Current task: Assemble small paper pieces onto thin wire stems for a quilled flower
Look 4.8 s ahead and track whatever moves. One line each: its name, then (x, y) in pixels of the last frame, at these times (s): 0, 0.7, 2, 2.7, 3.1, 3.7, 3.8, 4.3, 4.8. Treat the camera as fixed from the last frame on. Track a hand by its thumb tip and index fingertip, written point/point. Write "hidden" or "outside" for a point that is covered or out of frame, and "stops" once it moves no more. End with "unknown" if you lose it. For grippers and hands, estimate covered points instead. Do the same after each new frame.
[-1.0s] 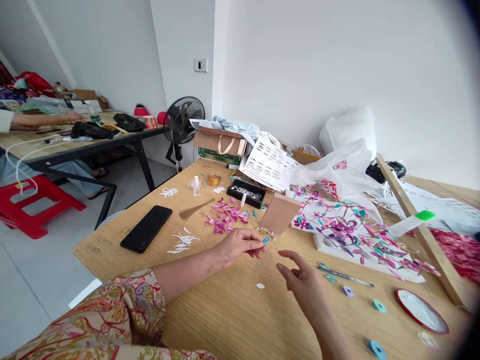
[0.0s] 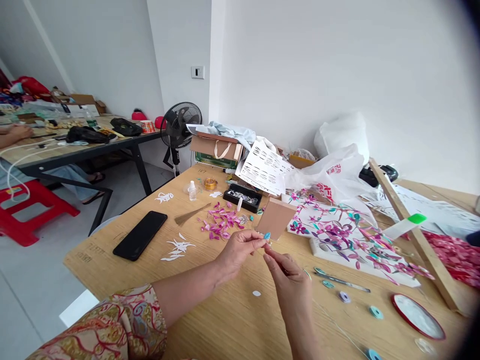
small blue petal on thin wire: (267, 236) (268, 237) (277, 259) (278, 259) (278, 258) (274, 254) (274, 254) (276, 254) (278, 254)
left hand: (267, 241)/(269, 246) (268, 244)/(268, 246) (278, 260)/(281, 267) (275, 260)/(277, 264) (275, 260)/(281, 263) (267, 253)/(271, 261) (271, 261)/(272, 270) (271, 258)/(274, 267) (270, 253)/(274, 260)
right hand: (265, 256)/(263, 248) (261, 257)/(257, 259) (277, 255)/(279, 264) (281, 259)/(282, 266) (281, 258)/(282, 266) (271, 266)/(269, 273) (274, 261)/(273, 271) (271, 262)/(270, 272) (270, 267)/(268, 275)

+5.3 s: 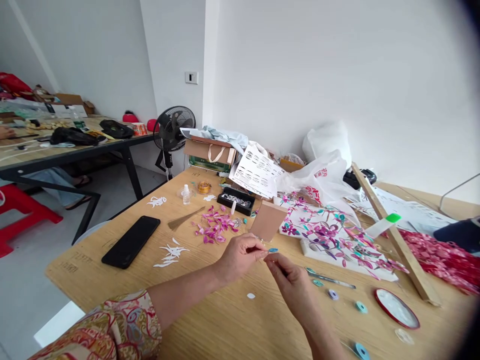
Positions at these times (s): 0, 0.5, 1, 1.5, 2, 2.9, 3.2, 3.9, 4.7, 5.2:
small blue petal on thin wire: (273, 250) (269, 245) (272, 250) (274, 252) (276, 267) (266, 245) (267, 247) stops
left hand: (267, 254)/(269, 258) (263, 249)/(266, 251) (266, 252)/(270, 256) (268, 254)/(268, 260) (268, 264)/(269, 271) (259, 247)/(265, 248) (261, 248)/(265, 251) (264, 250)/(269, 254) (273, 260)/(269, 251) (270, 257)/(268, 252)
right hand: (266, 262)/(263, 268) (263, 264)/(261, 272) (272, 255)/(271, 254) (272, 254)/(271, 259) (272, 254)/(269, 263) (259, 260)/(256, 268) (261, 260)/(258, 271) (266, 249)/(266, 256) (269, 249)/(270, 261) (268, 250)/(270, 259)

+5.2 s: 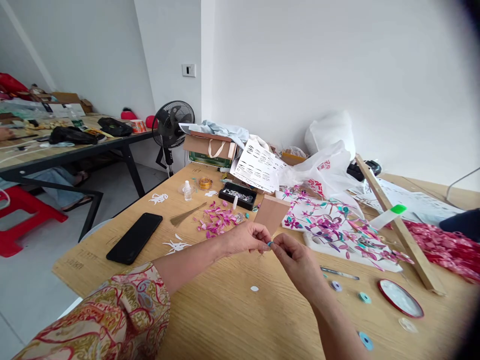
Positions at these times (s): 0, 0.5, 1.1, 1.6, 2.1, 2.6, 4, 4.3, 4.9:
small blue petal on thin wire: (271, 244) (269, 235) (271, 233) (268, 232) (262, 223) (265, 227) (271, 236) (269, 238) (270, 243)
left hand: (273, 250)/(271, 246) (275, 240)/(267, 241) (277, 240)/(268, 241) (274, 238)/(265, 240) (268, 228)/(261, 228) (271, 228)/(263, 234) (276, 238)/(271, 244) (274, 240)/(270, 246) (275, 249)/(267, 253)
right hand: (271, 243)/(273, 253) (279, 241)/(278, 246) (270, 253)/(268, 258) (278, 254)/(276, 259) (277, 256)/(273, 267) (277, 261)/(274, 259) (274, 259)/(272, 270) (270, 262)/(268, 265) (295, 265)/(295, 274)

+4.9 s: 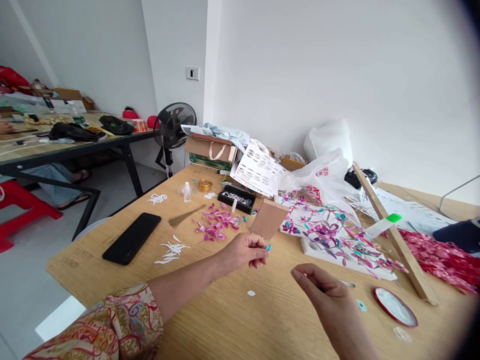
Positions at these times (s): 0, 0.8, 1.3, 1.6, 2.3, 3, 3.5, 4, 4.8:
small blue petal on thin wire: (268, 247) (275, 261) (282, 260) (281, 259) (283, 261) (284, 258) (279, 264) (278, 260) (276, 254)
left hand: (273, 253)/(265, 257) (276, 264)/(271, 268) (280, 264)/(280, 267) (278, 265)/(279, 267) (276, 264)/(277, 267) (276, 260)/(279, 263) (273, 262)/(277, 266) (269, 259)/(272, 265) (271, 257)/(270, 261)
right hand: (293, 270)/(292, 279) (273, 264)/(275, 268) (284, 259)/(284, 268) (284, 259)/(284, 267) (284, 262)/(288, 260) (282, 258)/(284, 267) (284, 263)/(285, 273) (274, 268)/(272, 278) (271, 269)/(267, 277)

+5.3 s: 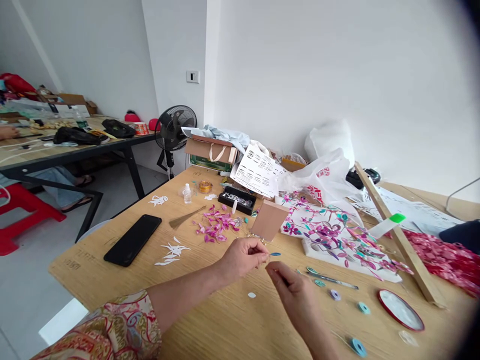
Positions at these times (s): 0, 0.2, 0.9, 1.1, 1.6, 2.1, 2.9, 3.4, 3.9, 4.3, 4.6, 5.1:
small blue petal on thin wire: (275, 254) (279, 271) (272, 251) (271, 252) (264, 238) (263, 241) (257, 234) (259, 237) (263, 239) (264, 241) (266, 247) (267, 252)
left hand: (269, 257)/(269, 260) (272, 269)/(275, 275) (271, 254)/(273, 257) (272, 255)/(272, 257) (265, 243)/(262, 248) (265, 245)/(261, 249) (260, 236)/(256, 243) (263, 239)/(258, 247) (266, 243)/(263, 249) (268, 244)/(263, 250) (269, 250)/(263, 256) (269, 254)/(262, 260)
right hand: (271, 268)/(269, 279) (279, 266)/(278, 277) (271, 265)/(264, 266) (271, 264)/(262, 265) (265, 263)/(265, 265) (266, 264)/(268, 275) (257, 272)/(253, 281) (263, 278)/(260, 289) (268, 266)/(268, 278) (277, 264)/(276, 273) (296, 257)/(294, 264) (297, 262)/(294, 252)

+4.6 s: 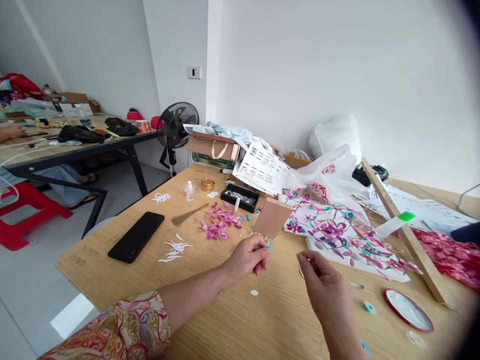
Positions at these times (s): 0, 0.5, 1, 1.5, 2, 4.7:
small blue petal on thin wire: (269, 245) (270, 250) (275, 256) (277, 264) (276, 263) (268, 235)
left hand: (273, 249)/(266, 254) (272, 253)/(266, 258) (277, 259)/(271, 265) (278, 262)/(276, 273) (276, 267)/(274, 271) (261, 240)/(264, 248)
right hand: (300, 256)/(299, 263) (301, 261)/(298, 250) (276, 263)/(274, 270) (279, 258)/(283, 269) (278, 257)/(281, 267) unknown

